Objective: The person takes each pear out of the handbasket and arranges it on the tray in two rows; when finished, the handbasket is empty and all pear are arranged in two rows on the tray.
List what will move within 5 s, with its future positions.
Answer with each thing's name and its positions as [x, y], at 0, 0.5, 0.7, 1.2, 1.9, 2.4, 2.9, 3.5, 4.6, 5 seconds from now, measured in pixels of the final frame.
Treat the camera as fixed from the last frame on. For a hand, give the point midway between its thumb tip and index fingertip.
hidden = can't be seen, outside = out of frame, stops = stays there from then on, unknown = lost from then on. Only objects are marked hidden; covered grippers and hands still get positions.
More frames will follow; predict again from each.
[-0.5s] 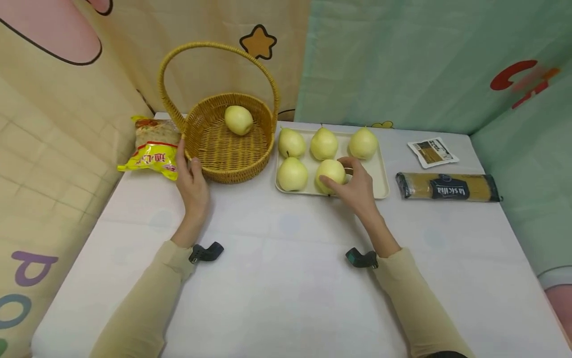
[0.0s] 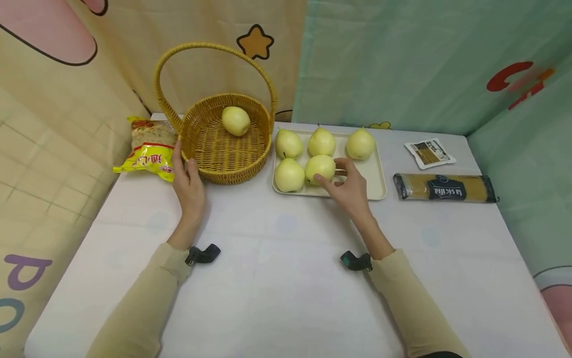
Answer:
pale yellow pear: [235, 120] [235, 120] [235, 120] [235, 120] [235, 120] [235, 120] [235, 120] [234, 119] [221, 129] [223, 129]
right hand: [323, 168] [319, 164] [319, 167] [327, 171] [331, 154] [280, 135] [239, 125] [226, 108] [212, 125] [215, 126]

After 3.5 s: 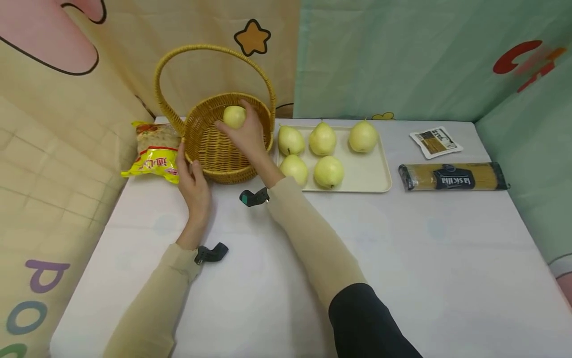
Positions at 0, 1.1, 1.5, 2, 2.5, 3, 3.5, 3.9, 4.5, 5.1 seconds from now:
pale yellow pear: [235, 118] [223, 129] [225, 129] [229, 127] [267, 131] [329, 141] [368, 161] [372, 172] [370, 173] [366, 171]
right hand: [226, 108] [214, 126] [216, 126] [223, 122] [260, 127] [324, 136] [366, 156] [371, 167] [370, 166] [366, 167]

